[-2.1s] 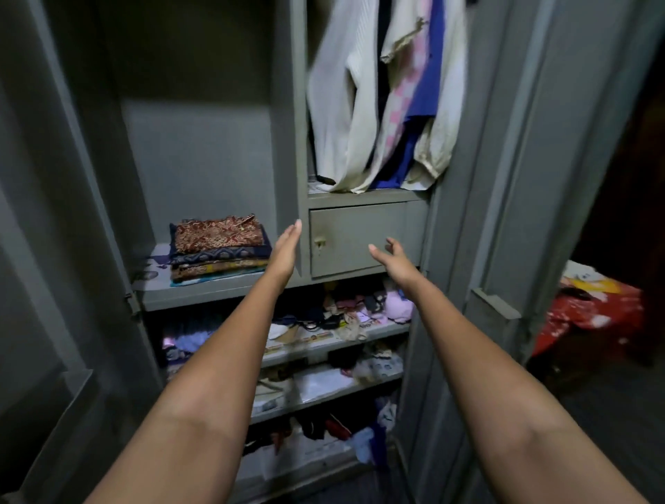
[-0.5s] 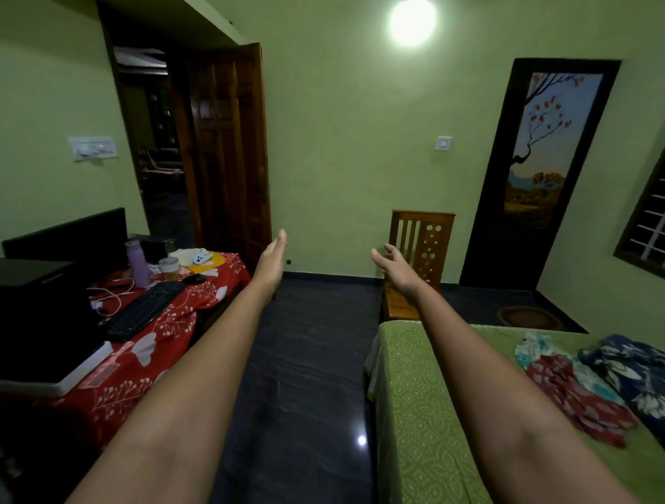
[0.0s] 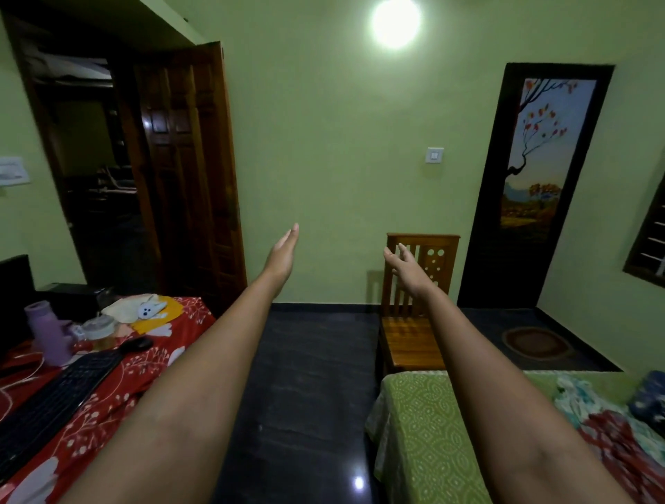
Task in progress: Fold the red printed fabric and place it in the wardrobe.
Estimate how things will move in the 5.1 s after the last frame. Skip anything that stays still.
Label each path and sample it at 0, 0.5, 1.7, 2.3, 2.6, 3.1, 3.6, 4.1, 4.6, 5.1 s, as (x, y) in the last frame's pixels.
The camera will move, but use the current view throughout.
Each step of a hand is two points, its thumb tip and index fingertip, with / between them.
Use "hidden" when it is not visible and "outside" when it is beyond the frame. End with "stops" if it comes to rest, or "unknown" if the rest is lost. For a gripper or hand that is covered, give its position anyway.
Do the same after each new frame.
red printed garment: (627, 449) (627, 449) (627, 449) (627, 449) (627, 449) (628, 451) (570, 438) (559, 438) (544, 374) (571, 284)
left hand: (300, 226)/(295, 230) (353, 194)/(350, 199) (553, 222)/(567, 230) (588, 312)/(587, 322) (565, 399)/(567, 401) (580, 455)/(598, 461) (493, 411)/(491, 411) (531, 436)/(551, 441) (539, 368)/(546, 375) (577, 252)/(592, 251)
right hand: (381, 251)/(399, 246) (399, 208)/(414, 209) (578, 254)/(617, 270) (634, 374)/(653, 388) (606, 448)/(616, 458) (620, 472)/outside (569, 483)/(575, 499) (551, 452)/(559, 463) (579, 391)/(579, 385) (609, 243)/(606, 242)

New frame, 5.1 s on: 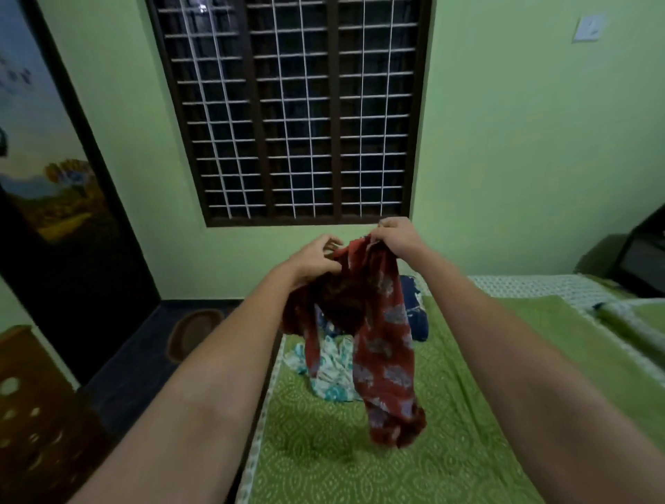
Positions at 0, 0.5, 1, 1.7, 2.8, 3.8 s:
red printed garment: (366, 312) (348, 376) (337, 365) (354, 366) (335, 401) (339, 367)
left hand: (336, 265)/(342, 252) (325, 230)/(343, 241) (323, 297)/(336, 283) (351, 307)/(359, 325) (287, 319)/(295, 328) (241, 308)/(245, 321)
right hand: (371, 238)/(382, 240) (337, 272)/(333, 284) (329, 274)/(343, 294) (364, 261)/(368, 250) (401, 341)/(391, 348) (413, 315)/(413, 325)

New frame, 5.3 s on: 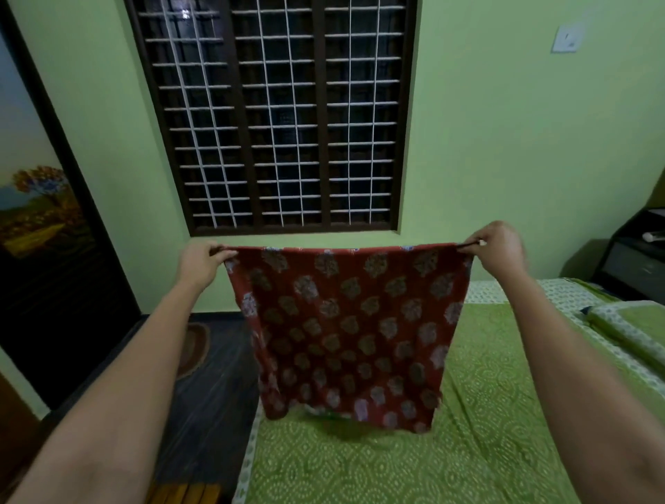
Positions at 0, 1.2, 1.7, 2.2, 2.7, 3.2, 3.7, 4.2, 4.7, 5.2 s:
red printed garment: (351, 333) (377, 309) (356, 326) (334, 333) (333, 351) (331, 349) (374, 388) (539, 456) outside outside
left hand: (233, 249)/(229, 249) (375, 177)/(376, 161) (344, 177)/(343, 180) (333, 204)/(329, 207) (330, 222)/(327, 227) (320, 234)/(316, 238) (339, 268)/(339, 273) (480, 337)/(503, 326) outside outside
right hand: (460, 246)/(466, 245) (375, 170)/(373, 170) (341, 217)/(353, 221) (327, 252)/(336, 255) (333, 261)/(341, 257) (328, 338)/(349, 335) (432, 308)/(461, 293) outside outside outside

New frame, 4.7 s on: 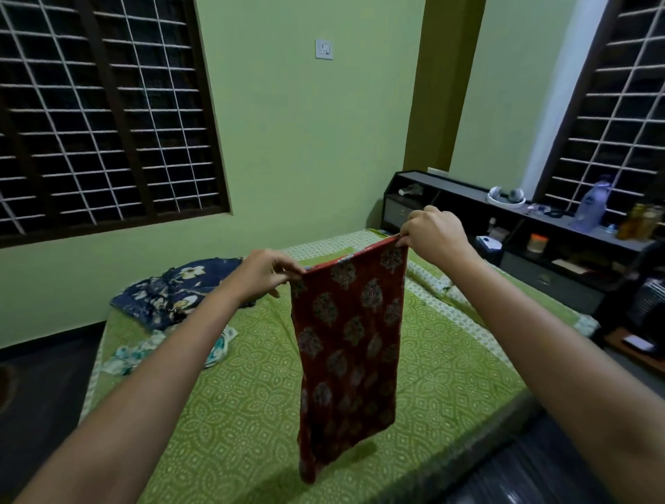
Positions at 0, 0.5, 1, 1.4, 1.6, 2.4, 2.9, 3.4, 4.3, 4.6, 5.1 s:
red printed garment: (349, 353) (373, 391) (352, 315) (328, 250) (322, 224) (330, 321) (336, 345) (343, 374) (345, 383) (343, 369) (341, 366)
left hand: (294, 277)/(306, 272) (318, 287)/(317, 284) (309, 249)/(311, 239) (292, 201)/(296, 203) (301, 211)/(301, 212) (319, 388)/(323, 379) unknown
right hand: (395, 240)/(403, 235) (426, 275)/(431, 269) (389, 238)/(394, 229) (360, 197)/(354, 198) (359, 201)/(355, 202) (372, 363)/(373, 369) unknown

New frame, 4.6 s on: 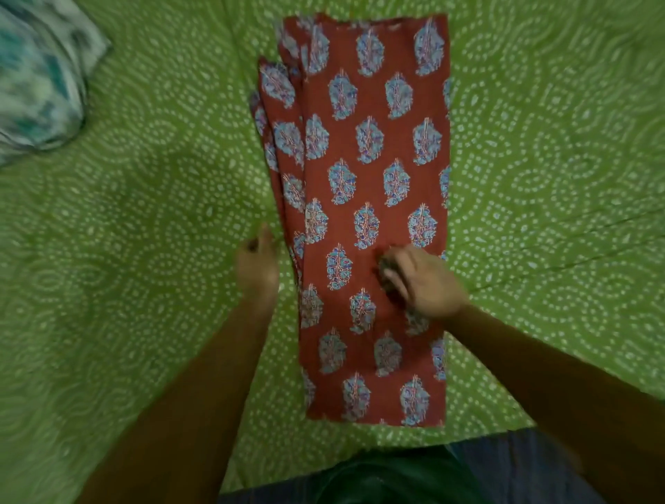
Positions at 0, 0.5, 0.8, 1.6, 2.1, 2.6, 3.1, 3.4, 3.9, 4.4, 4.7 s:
red printed garment: (366, 218) (357, 220) (337, 222) (321, 221) (298, 235) (306, 233) (297, 231) (287, 232) (316, 225) (318, 213) (333, 232)
left hand: (265, 226)/(274, 239) (231, 123)/(259, 135) (146, 183)/(162, 179) (137, 228)/(138, 243) (126, 270)/(102, 249) (140, 298)/(121, 260) (103, 264)/(116, 265) (112, 265)/(104, 237) (148, 305)/(114, 265) (109, 273)/(89, 253) (146, 180)/(153, 171)
right hand: (385, 268)/(388, 253) (318, 176)/(323, 183) (256, 232)/(278, 208) (203, 269)/(201, 239) (206, 288)/(189, 273) (216, 311)/(202, 296) (189, 323)/(184, 303) (176, 308)/(190, 287) (241, 306)/(213, 288) (217, 115)/(269, 125) (210, 154)/(233, 148)

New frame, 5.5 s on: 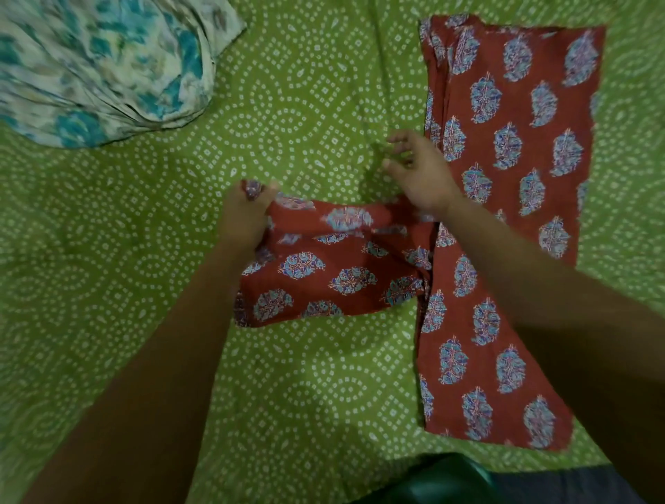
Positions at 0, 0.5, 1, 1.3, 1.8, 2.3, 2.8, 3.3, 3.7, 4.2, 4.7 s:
red printed garment: (488, 229) (480, 229) (479, 229) (485, 237) (494, 244) (519, 242) (517, 235) (499, 232) (508, 205) (514, 166) (494, 243)
left hand: (275, 184)/(269, 199) (222, 230)/(216, 229) (237, 250)/(216, 242) (228, 262)/(210, 281) (263, 253)/(247, 254) (526, 289)/(502, 252) (471, 292)/(457, 245) (420, 354)/(449, 314) (445, 303)/(441, 287) (471, 224)/(446, 250) (444, 328)/(423, 338)
right hand: (384, 165)/(388, 145) (319, 296)/(313, 264) (348, 309)/(330, 283) (393, 245)/(424, 213) (314, 262)/(300, 254) (589, 327)/(566, 315) (587, 284)/(587, 288) (602, 380)/(553, 343) (553, 314)/(542, 317) (559, 239)/(540, 254) (551, 350)/(556, 355)

